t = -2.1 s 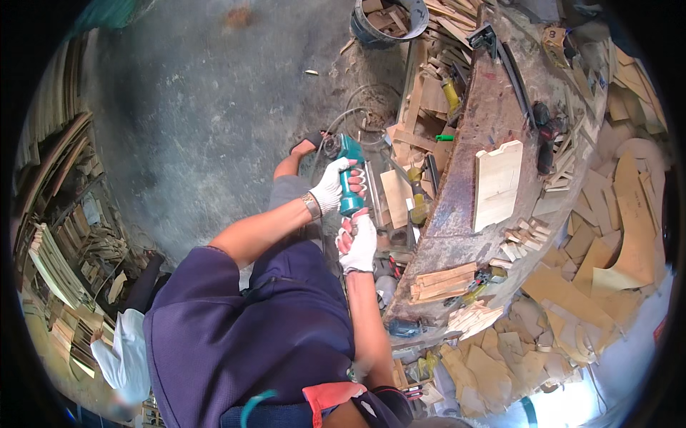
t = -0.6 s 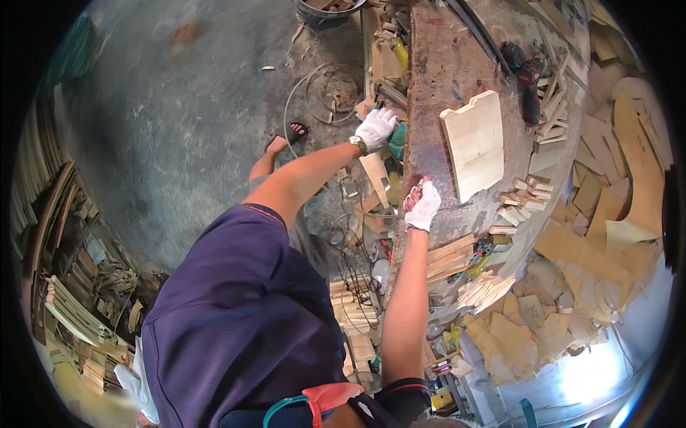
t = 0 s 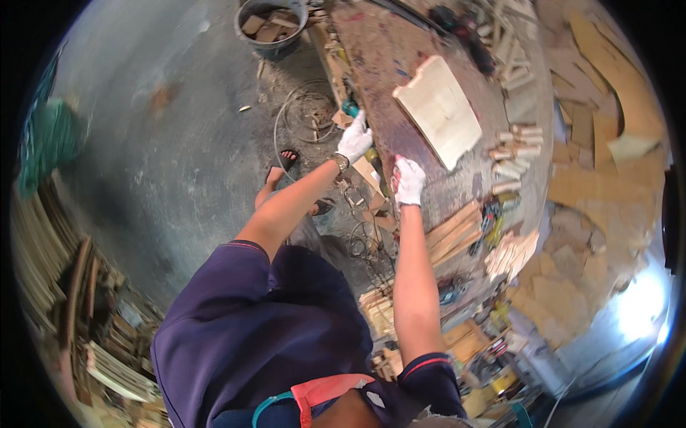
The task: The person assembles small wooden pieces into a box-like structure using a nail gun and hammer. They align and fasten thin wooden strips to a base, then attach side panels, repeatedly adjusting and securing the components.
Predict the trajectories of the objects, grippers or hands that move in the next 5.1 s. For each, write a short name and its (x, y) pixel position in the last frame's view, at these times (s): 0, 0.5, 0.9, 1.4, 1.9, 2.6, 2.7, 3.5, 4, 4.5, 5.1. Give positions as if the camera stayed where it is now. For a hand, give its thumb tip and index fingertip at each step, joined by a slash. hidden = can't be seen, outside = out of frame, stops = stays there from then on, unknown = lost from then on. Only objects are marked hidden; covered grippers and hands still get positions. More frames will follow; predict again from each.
yellow nail gun: (496, 214) (496, 214) (496, 214) (489, 210) (491, 212) (619, 254) (625, 265) (611, 202) (449, 233) (454, 265) (471, 207)
clear air hose with metal coupler: (390, 188) (396, 230) (438, 300) (462, 274) (459, 274) (518, 285) (535, 291) hidden hidden hidden (432, 231)
left hand: (371, 128)/(365, 110) (343, 109)/(346, 94) (426, 178)/(429, 162) (494, 203)/(482, 201) (504, 202)/(498, 205) (611, 261)/(619, 249) (622, 273)/(632, 263) (565, 219)/(581, 190) (434, 231)/(430, 228) (444, 273)/(441, 261) (413, 143)/(412, 129)
right hand: (398, 157)/(398, 163) (412, 226)/(423, 218) (452, 298)/(454, 296) (455, 272)/(453, 267) (453, 269)/(449, 265) (502, 270)/(532, 273) (516, 274)/(548, 282) (509, 249)/(532, 217) (413, 251)/(419, 250) (414, 275)/(420, 279) (435, 214)/(452, 222)

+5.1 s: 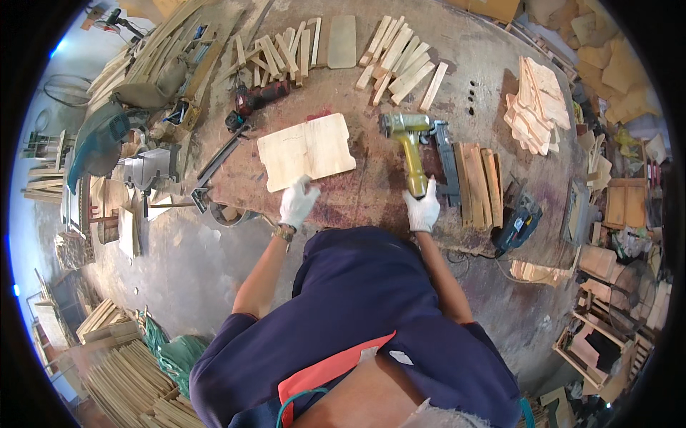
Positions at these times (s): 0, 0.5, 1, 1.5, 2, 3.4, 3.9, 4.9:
notched wooden panel assembly: (307, 151) (314, 149) (327, 197) (320, 195) (316, 194) (326, 188) (331, 204) (332, 191)
clear air hose with metal coupler: (419, 205) (406, 212) stops
left hand: (318, 188)/(311, 181) (312, 138)/(298, 124) (322, 177)/(306, 165) (318, 174)/(299, 159) (315, 174)/(297, 158) (330, 168)/(312, 155) (327, 232)/(325, 201) (317, 200)/(324, 178)
right hand: (406, 191)/(433, 175) (393, 234)/(399, 230) (386, 284)/(388, 286) (371, 323)/(366, 325) (382, 295)/(380, 295) (338, 316)/(336, 317) (347, 321)/(346, 320) (328, 338)/(327, 337)

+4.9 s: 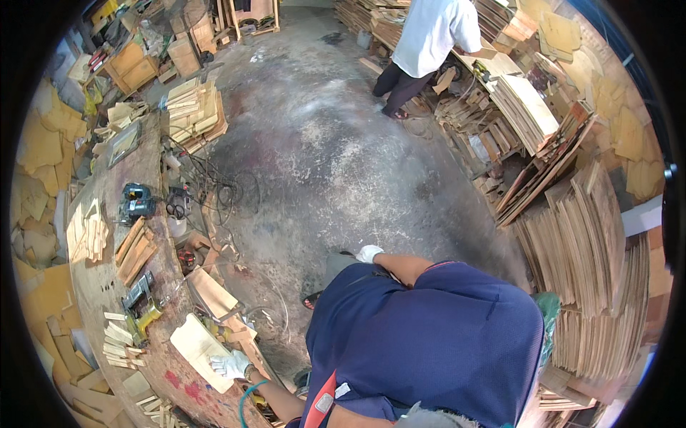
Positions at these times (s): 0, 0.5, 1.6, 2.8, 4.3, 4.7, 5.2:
notched wooden panel assembly: (203, 351) (207, 355) (207, 355) (207, 355) (181, 386) (183, 384) (178, 390)
claw hammer: outside outside outside (198, 346) (150, 335) (158, 346) (156, 352)
left hand: (229, 353)/(206, 358) (269, 316)/(246, 323) (261, 412)/(263, 417) (214, 356)/(217, 356) (185, 386)/(184, 395) (186, 383)/(187, 393) (181, 389)/(182, 397)
right hand: (355, 257)/(359, 257) (367, 256)/(369, 257) (348, 255)/(352, 252) (186, 351)/(187, 351) (148, 339)/(155, 338) (157, 353)/(159, 346) (156, 362)/(157, 355)

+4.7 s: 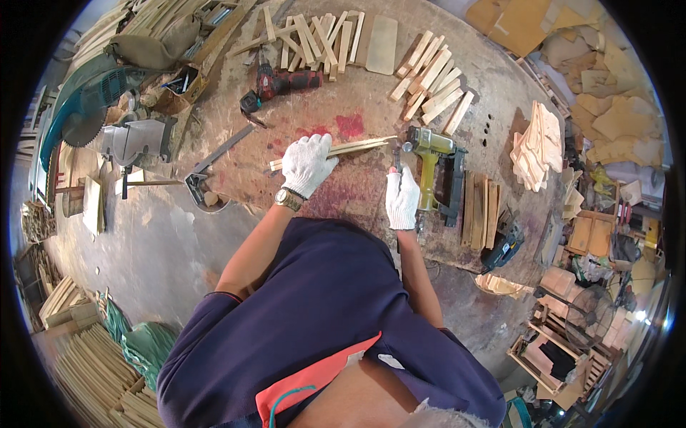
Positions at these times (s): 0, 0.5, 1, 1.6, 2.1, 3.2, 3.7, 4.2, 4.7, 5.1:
notched wooden panel assembly: (337, 151) (335, 145) (331, 145) (332, 144) (340, 152) (339, 171) (339, 166) (347, 142) (357, 140) (360, 142)
claw hammer: (398, 177) (394, 166) (387, 158) (391, 160) (391, 177) (409, 181) (397, 189) (419, 184) (400, 181) (398, 171)
left hand: (335, 160)/(324, 147) (334, 154)/(325, 145) (330, 155)/(318, 148) (329, 154)/(321, 145) (332, 161)/(327, 148) (342, 181)/(341, 167) (334, 177)/(330, 162) (325, 162)/(314, 152) (330, 167)/(321, 148) (336, 167)/(325, 152)
right hand: (392, 170)/(396, 172) (386, 161)/(392, 165) (383, 154)/(387, 155) (387, 156)/(392, 159) (388, 162)/(392, 177) (420, 187)/(432, 194) (389, 176)/(398, 183) (414, 155)/(410, 169) (395, 167)/(391, 179) (391, 162)/(391, 174)

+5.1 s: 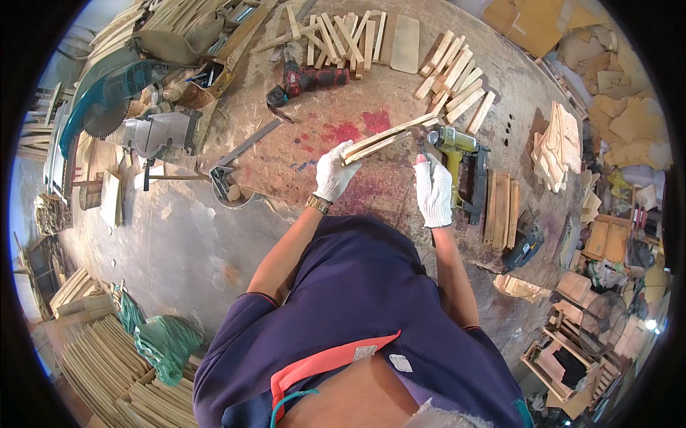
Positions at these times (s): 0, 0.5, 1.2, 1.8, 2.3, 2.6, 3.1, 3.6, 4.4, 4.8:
notched wooden panel assembly: (387, 138) (389, 124) (387, 152) (386, 179) (378, 193) (376, 189) (382, 180) (342, 161) (315, 165) (317, 167)
claw hammer: (426, 166) (434, 154) (427, 186) (437, 241) (409, 254) (386, 231) (396, 212) (409, 193) (361, 162) (362, 165)
left hand: (363, 162)/(352, 147) (370, 143)/(357, 124) (386, 170)/(380, 153) (408, 239)/(408, 213) (361, 239)/(360, 206) (366, 243)/(369, 208) (359, 208)/(363, 188) (307, 188)/(307, 173) (278, 206)/(281, 190) (282, 215)/(283, 200)
right hand: (418, 158)/(418, 169) (426, 150)/(425, 156) (412, 182)/(414, 181) (427, 239)/(429, 231) (400, 251)/(401, 252) (384, 236)/(386, 238) (385, 220)/(388, 229) (406, 190)/(394, 197) (358, 159)/(354, 168) (354, 163)/(357, 173)

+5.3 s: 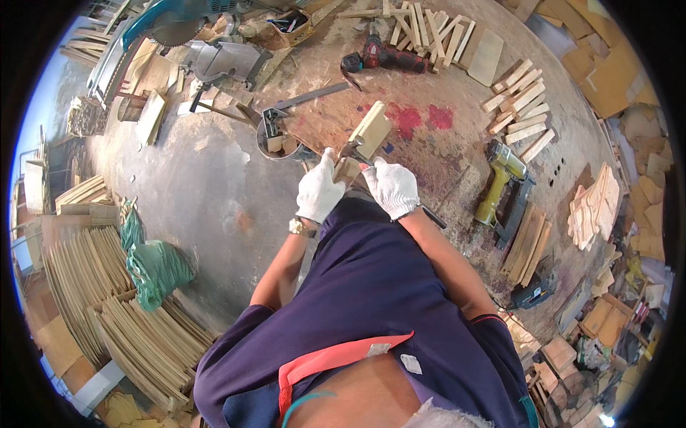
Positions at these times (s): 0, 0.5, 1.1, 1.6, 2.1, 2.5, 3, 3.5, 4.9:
notched wooden panel assembly: (362, 141) (413, 130) (436, 141) (428, 141) (428, 138) (439, 141) (428, 129) (422, 122) (424, 180)
claw hammer: (375, 173) (428, 171) (445, 171) (435, 176) (435, 170) (450, 176) (436, 160) (424, 152) (429, 240)
left hand: (347, 179)/(331, 153) (381, 161)/(375, 149) (400, 160)/(401, 144) (393, 159)/(397, 139) (394, 154)/(394, 139) (397, 157)/(394, 144) (405, 147)/(403, 122) (398, 134)/(402, 101) (405, 207)/(400, 177)
right hand: (363, 165)/(379, 171) (416, 175)/(412, 162) (442, 164)/(441, 175) (431, 168)/(429, 180) (426, 159)/(430, 169) (441, 166)/(440, 188) (430, 145)/(430, 165) (422, 133)/(416, 151) (425, 239)/(431, 251)

